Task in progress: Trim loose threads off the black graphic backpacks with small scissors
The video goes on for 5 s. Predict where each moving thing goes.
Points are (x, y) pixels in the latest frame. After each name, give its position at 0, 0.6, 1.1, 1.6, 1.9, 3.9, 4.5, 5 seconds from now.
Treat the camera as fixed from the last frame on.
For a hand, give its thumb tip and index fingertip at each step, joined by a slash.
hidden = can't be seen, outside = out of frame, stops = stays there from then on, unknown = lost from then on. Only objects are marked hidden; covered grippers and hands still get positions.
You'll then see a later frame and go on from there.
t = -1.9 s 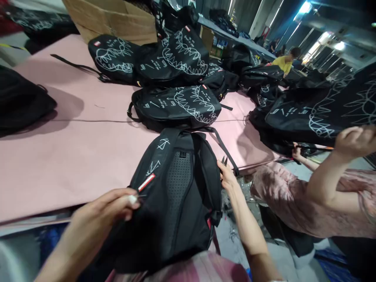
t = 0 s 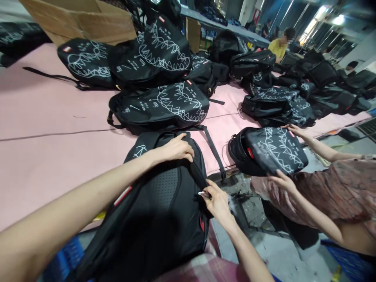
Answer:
black backpack with white graphics: (159, 205) (161, 193) (165, 198) (160, 203) (161, 202) (152, 209) (152, 210) (156, 207)
small black thread scissors: (210, 195) (224, 181) (221, 179) (210, 190) hidden (218, 214) (203, 215) (205, 218)
small white chalk piece: (201, 193) (210, 183) (212, 175) (208, 186) (205, 179) hidden hidden hidden
left hand: (193, 158)/(193, 158) (198, 147)/(188, 149) (199, 154)/(187, 154) (196, 159)/(188, 159) (180, 171)/(185, 173) (49, 221)/(61, 216) (99, 214)/(105, 213) unknown
right hand: (204, 194)/(201, 195) (211, 183)/(212, 185) (211, 176)/(209, 177) (211, 185)/(207, 185) (208, 179)/(206, 179) (205, 215)/(208, 207) (192, 215)/(196, 210) (196, 216)/(196, 212)

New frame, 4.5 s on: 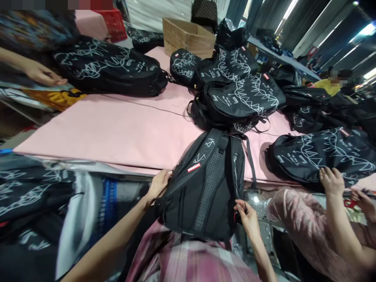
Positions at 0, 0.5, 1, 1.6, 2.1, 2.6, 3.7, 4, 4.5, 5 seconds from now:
black backpack with white graphics: (206, 186) (208, 185) (210, 182) (210, 179) (211, 178) (211, 179) (224, 188) (236, 195) (209, 194) (196, 186)
small black thread scissors: (245, 208) (245, 211) (254, 201) (263, 191) (253, 205) (241, 222) (259, 264) (227, 266) (188, 281) (217, 226)
right hand: (238, 204)/(236, 202) (239, 206)/(236, 204) (252, 198)/(251, 194) (258, 190)/(257, 187) (240, 208)/(237, 211) (236, 215)/(234, 217) (252, 256)/(248, 250) (223, 260)/(217, 252) outside (212, 222)/(209, 222)

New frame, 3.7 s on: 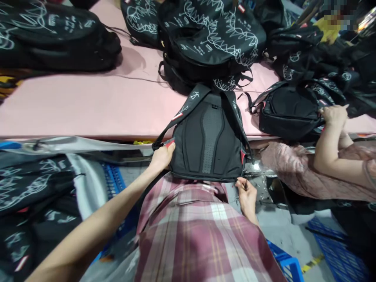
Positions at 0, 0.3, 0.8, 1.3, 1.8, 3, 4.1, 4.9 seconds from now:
black backpack with white graphics: (209, 137) (221, 141) (195, 144) (181, 139) (180, 140) (177, 139) (177, 141) (179, 136)
small black thread scissors: (244, 186) (216, 190) (182, 200) (207, 168) (203, 156) (164, 133) (183, 119) (193, 108)
right hand: (238, 182)/(235, 180) (212, 186)/(207, 183) (174, 202)/(168, 202) (202, 166)/(200, 168) (200, 158)/(203, 151) (163, 133)/(164, 131) (175, 116)/(175, 120) (193, 106)/(193, 111)

